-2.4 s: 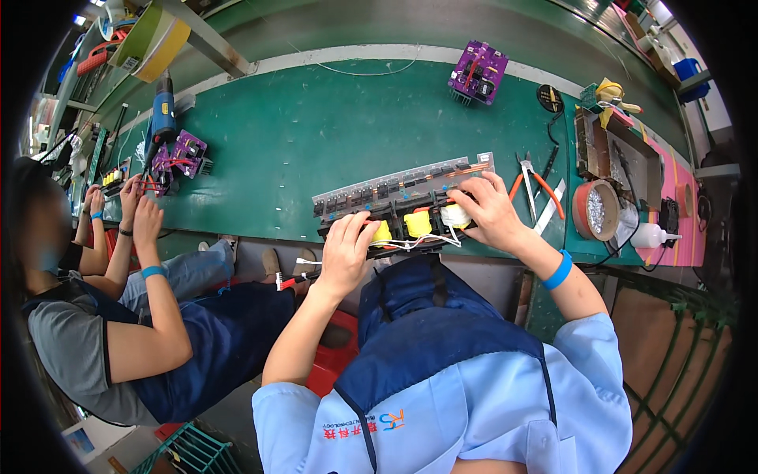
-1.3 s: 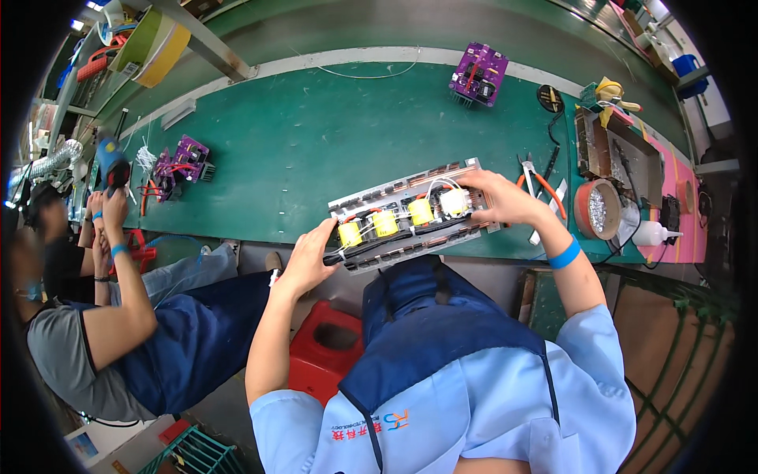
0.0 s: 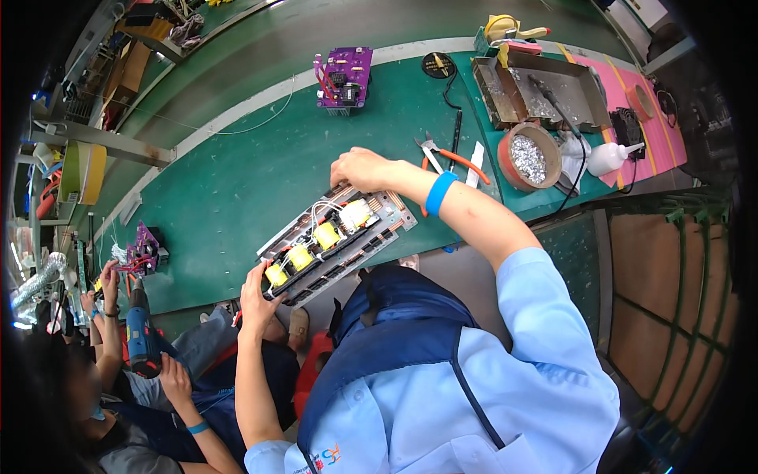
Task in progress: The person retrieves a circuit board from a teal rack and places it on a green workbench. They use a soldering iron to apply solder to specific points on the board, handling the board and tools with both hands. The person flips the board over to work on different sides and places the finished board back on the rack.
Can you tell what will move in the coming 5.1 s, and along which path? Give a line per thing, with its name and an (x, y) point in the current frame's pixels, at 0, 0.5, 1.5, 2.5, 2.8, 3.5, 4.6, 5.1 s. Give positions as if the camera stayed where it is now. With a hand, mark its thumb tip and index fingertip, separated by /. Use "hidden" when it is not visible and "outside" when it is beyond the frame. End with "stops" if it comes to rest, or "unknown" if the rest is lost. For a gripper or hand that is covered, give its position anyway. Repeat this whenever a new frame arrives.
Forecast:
large green circuit board: (334, 243) (328, 240) (300, 221) (322, 230) stops
soldering iron: (553, 101) (553, 101) (553, 101) (553, 101) (553, 101) (553, 101) (580, 120) (533, 140)
silver solder wire: (237, 132) (237, 132) (237, 132) (237, 132) (237, 132) (237, 132) (225, 145) (215, 173)
left hand: (284, 297)/(265, 261) (287, 297)/(266, 261) (273, 292)/(239, 255) (269, 270)/(272, 267) (268, 274)/(269, 269) (273, 163)/(267, 153) (350, 216)/(359, 206) (365, 207)/(363, 198)
right hand: (346, 184)/(334, 185) (387, 214)/(369, 206) (384, 152)/(375, 149) (381, 174)/(388, 184) (389, 180)/(395, 190) (416, 193)/(415, 187) (615, 161)/(603, 142) (535, 126)/(528, 128)

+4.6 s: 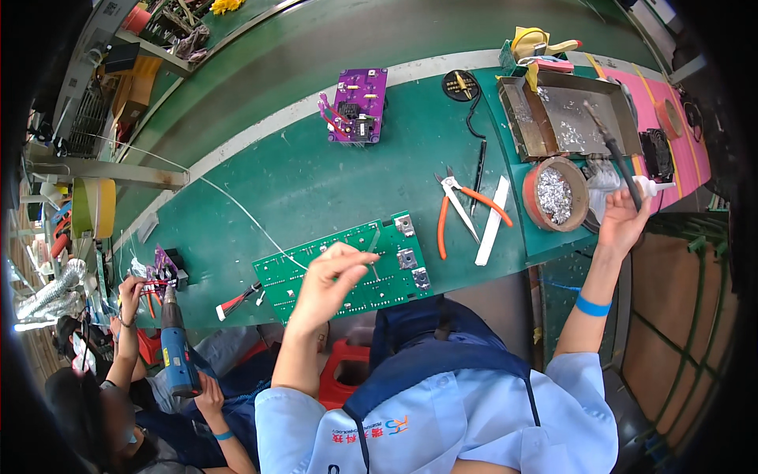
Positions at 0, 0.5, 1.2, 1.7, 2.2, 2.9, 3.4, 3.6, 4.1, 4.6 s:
soldering iron: (612, 152) (563, 187) (483, 185) (460, 158) (464, 161) (463, 152) (461, 152) (461, 150) (532, 165) (583, 236)
silver solder wire: (231, 199) (224, 227) (233, 217) (233, 211) (231, 216) (234, 219) (233, 222) (234, 220) (233, 219) (251, 213)
left hand: (366, 269)/(375, 258) (382, 253)/(380, 245) (389, 238)/(388, 234) (388, 235)/(386, 232) (385, 244)/(382, 243) (387, 248)/(384, 244) (388, 249)/(385, 246) (389, 250)/(385, 246) (320, 195)/(315, 185) (299, 327)/(294, 321)
right hand: (645, 203)/(635, 179) (567, 174)/(559, 173) (462, 188)/(459, 186) (442, 178)/(440, 176) (448, 172)/(446, 174) (441, 171)/(440, 171) (442, 173)/(441, 172) (441, 170)/(441, 169) (504, 159)/(498, 157) (570, 220)/(572, 211)

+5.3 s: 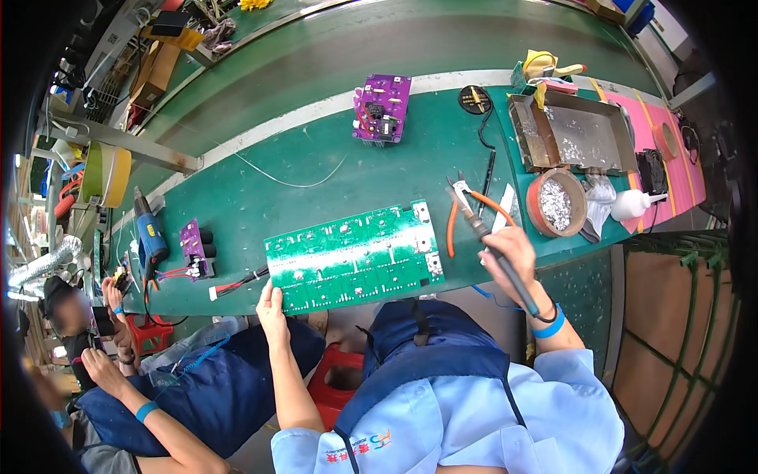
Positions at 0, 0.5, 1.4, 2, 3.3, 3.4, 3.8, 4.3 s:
soldering iron: (495, 251) (597, 165) (461, 238) (482, 219) (481, 228) (482, 229) (489, 236) (597, 180)
left hand: (278, 288)/(278, 275) (299, 313)/(292, 294) stops
right hand: (482, 253)/(489, 241) (621, 189)/(606, 174) (469, 255)/(463, 246) (487, 236)/(483, 225) (486, 237)/(484, 227) (485, 236)/(484, 227) (495, 245)/(495, 235) (622, 209)/(608, 193)

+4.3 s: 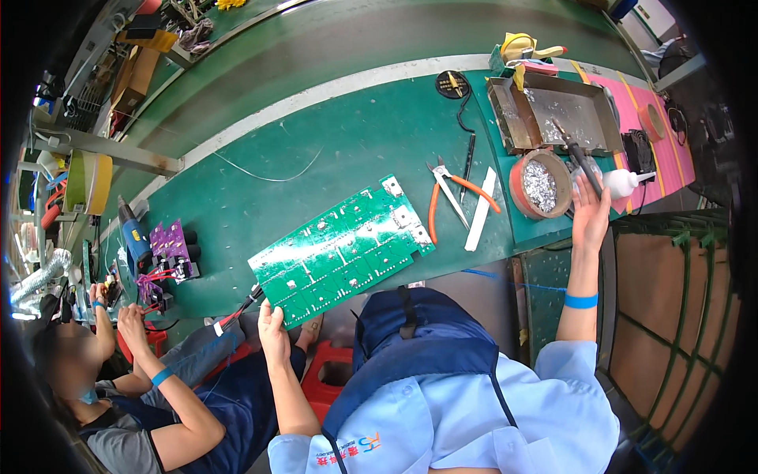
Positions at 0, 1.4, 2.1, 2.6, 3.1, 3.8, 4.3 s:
soldering iron: (582, 160) (567, 146) stops
left hand: (279, 306)/(277, 292) (267, 298)/(267, 288) (271, 299)/(274, 288) (272, 297)/(276, 290) (271, 298)/(276, 290) (271, 300)/(275, 290) (253, 287)/(255, 283)
right hand: (609, 188)/(594, 172) (591, 170)/(575, 160) (392, 280)/(383, 266) (381, 274)/(372, 260) (380, 291)/(368, 290) (447, 205)/(444, 193) (603, 184)/(590, 175)

